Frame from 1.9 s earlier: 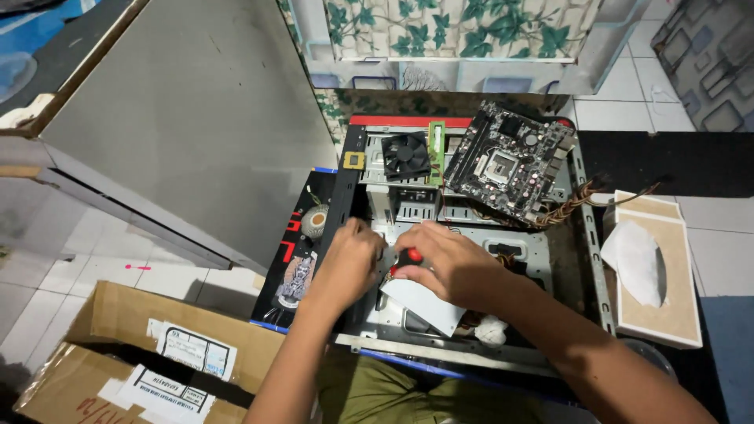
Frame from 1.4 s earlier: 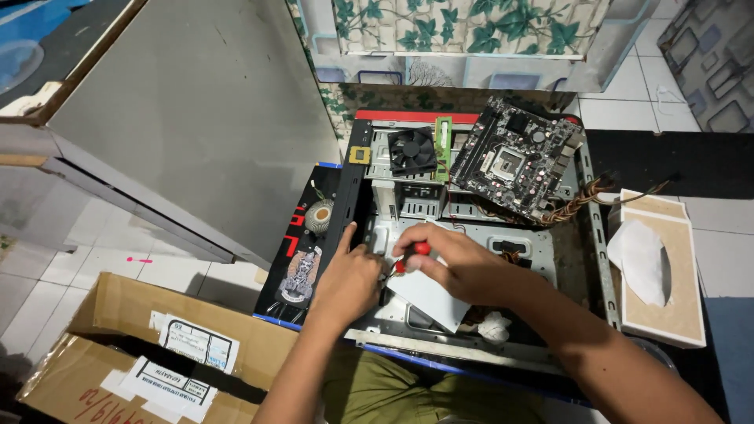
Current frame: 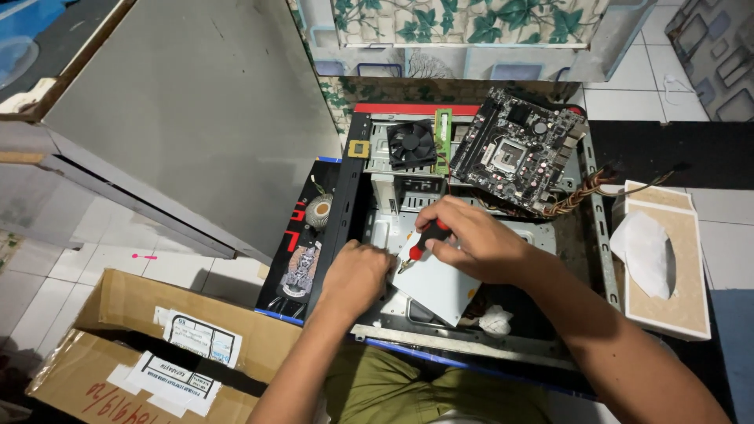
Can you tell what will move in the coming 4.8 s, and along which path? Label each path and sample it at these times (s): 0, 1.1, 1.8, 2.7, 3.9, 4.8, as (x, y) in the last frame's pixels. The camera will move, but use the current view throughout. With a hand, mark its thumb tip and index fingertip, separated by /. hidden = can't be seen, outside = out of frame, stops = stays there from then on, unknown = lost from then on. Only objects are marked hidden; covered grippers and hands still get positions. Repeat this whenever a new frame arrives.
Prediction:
red and black screwdriver: (418, 250) (439, 234) (447, 226) (450, 228) (444, 236) (447, 234)
left hand: (379, 269)/(379, 275) (382, 276)/(385, 273) (407, 268)/(408, 268) (397, 268)/(402, 268) (424, 253)/(425, 255) (407, 255)/(415, 250)
right hand: (430, 244)/(423, 226) (451, 211)/(445, 192) (457, 205)/(454, 186) (457, 205)/(455, 190) (452, 218)/(447, 204) (455, 212)/(452, 196)

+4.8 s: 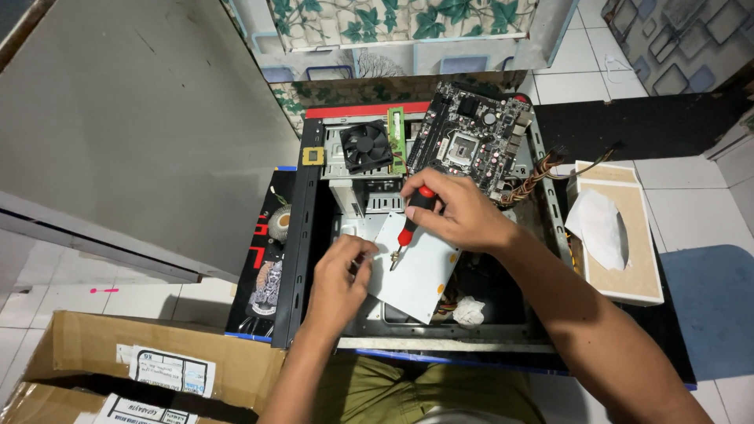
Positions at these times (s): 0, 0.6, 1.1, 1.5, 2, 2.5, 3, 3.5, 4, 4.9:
red and black screwdriver: (406, 234) (414, 230) (426, 227) (440, 217) (439, 215) (440, 216) (411, 268) (407, 276) (408, 277) (396, 290)
silver power supply unit: (413, 269) (417, 269) (416, 270) (419, 268) (404, 267) (387, 254) (396, 259) stops
left hand: (370, 260)/(377, 254) (379, 321)/(393, 256) (372, 311)/(418, 246) (440, 321)/(464, 234) (451, 284)/(427, 230) (433, 264)/(410, 216) (395, 265)/(413, 216) stops
right hand: (411, 212)/(406, 196) (415, 207)/(411, 189) (417, 204)/(417, 182) (432, 183)/(427, 167) (429, 189)/(429, 169) (438, 189)/(436, 168) (413, 255)/(412, 236) (409, 263)/(406, 245) (411, 268)/(408, 251) (399, 306)/(408, 302)

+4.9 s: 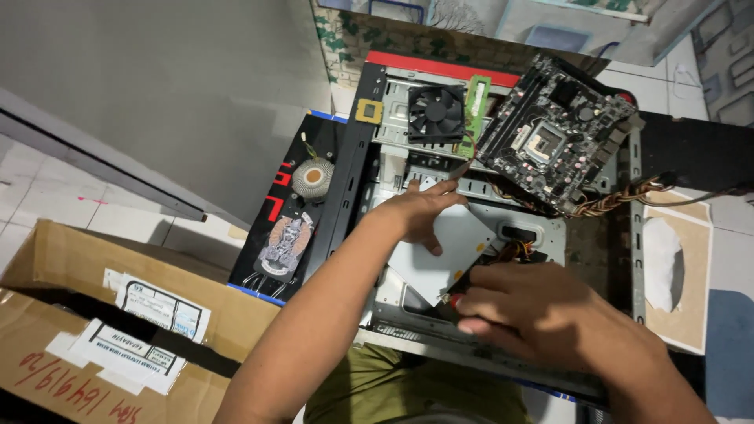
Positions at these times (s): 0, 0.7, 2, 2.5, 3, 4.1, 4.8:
red and black screwdriver: (458, 302) (462, 299) (469, 295) (472, 293) (474, 298) (477, 299) (482, 301)
left hand: (436, 254)/(466, 202) (435, 255)/(465, 202) (436, 255)/(464, 204) (437, 254)/(463, 202) (438, 255)/(465, 202) (436, 258)/(463, 205) (422, 242)/(445, 214)
right hand: (463, 324)/(468, 318) (475, 313)/(458, 294) (477, 273)/(465, 275) (467, 290)/(474, 254) (474, 281)/(463, 263) (475, 282)/(465, 249) (480, 288)/(479, 274)

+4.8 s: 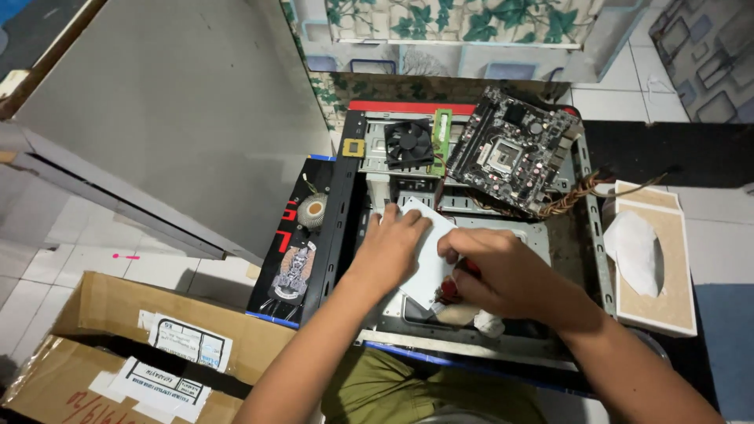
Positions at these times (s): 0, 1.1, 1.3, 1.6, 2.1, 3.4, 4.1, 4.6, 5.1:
silver power supply unit: (422, 254) (414, 245) (412, 244) (413, 244) (412, 243) (410, 245) (413, 243) stops
left hand: (408, 252)/(426, 226) (420, 305)/(429, 299) (423, 306)/(430, 299) stops
right hand: (446, 275)/(446, 264) (446, 271)/(449, 262) (444, 275)/(453, 262) (447, 274)/(459, 260) (456, 279)/(447, 273) (443, 282)/(442, 281) (448, 276)/(449, 259) (450, 270)/(452, 245) (454, 274)/(457, 244)

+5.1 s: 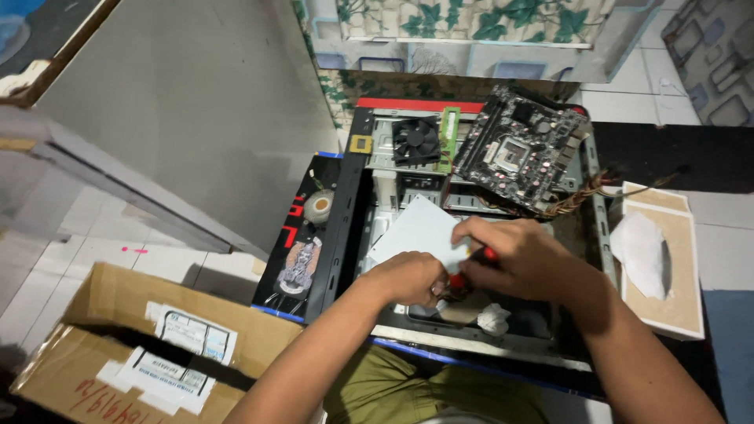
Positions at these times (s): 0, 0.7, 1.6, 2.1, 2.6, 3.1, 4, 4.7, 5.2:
red and black screwdriver: (459, 278) (463, 281) (486, 257) (488, 252) (504, 237) (559, 284) (548, 292) (548, 293) (549, 299)
silver power supply unit: (419, 239) (419, 242) (423, 245) (418, 243) (421, 244) (427, 248) (444, 249) stops
left hand: (430, 306)/(433, 299) (429, 309)/(428, 299) (431, 304)/(429, 299) (430, 294)/(432, 285) (434, 288)/(433, 284) (439, 298)/(435, 287) (516, 273)/(505, 273) (510, 272)/(506, 272) (509, 275)/(507, 274)
right hand: (458, 270)/(461, 241) (462, 264)/(462, 250) (488, 233)/(493, 229) (490, 224)/(499, 223) (525, 212)/(532, 212) (618, 294)/(606, 293) (598, 308)/(595, 305) (599, 310)/(598, 307) (601, 314)/(600, 309)

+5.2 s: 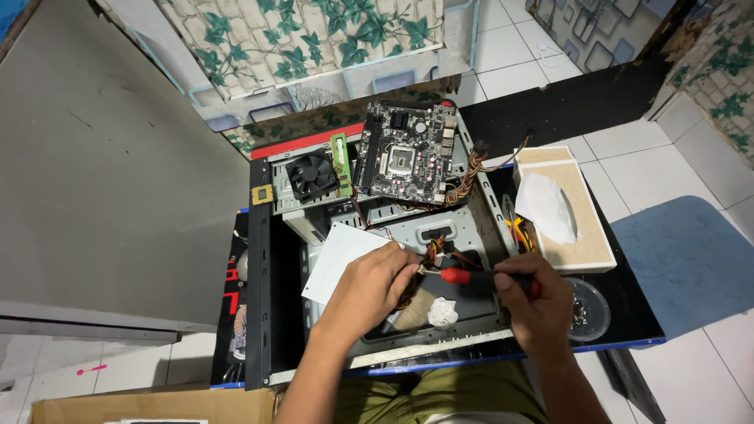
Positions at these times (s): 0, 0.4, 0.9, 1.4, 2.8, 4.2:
red and black screwdriver: (458, 277) (459, 275) (465, 262) (504, 265) (566, 227) (553, 226)
silver power supply unit: (346, 265) (346, 265) (356, 269) (357, 271) (351, 280) (353, 277)
left hand: (413, 268)/(413, 268) (402, 264)/(411, 255) (348, 323)/(389, 245) (362, 334)/(402, 252) (360, 332)/(392, 248) (365, 299)/(308, 261)
right hand: (503, 275)/(502, 270) (503, 276)/(503, 269) (513, 268)/(513, 263) (562, 268)/(553, 267) (572, 245)/(590, 236) (356, 240)/(376, 244)

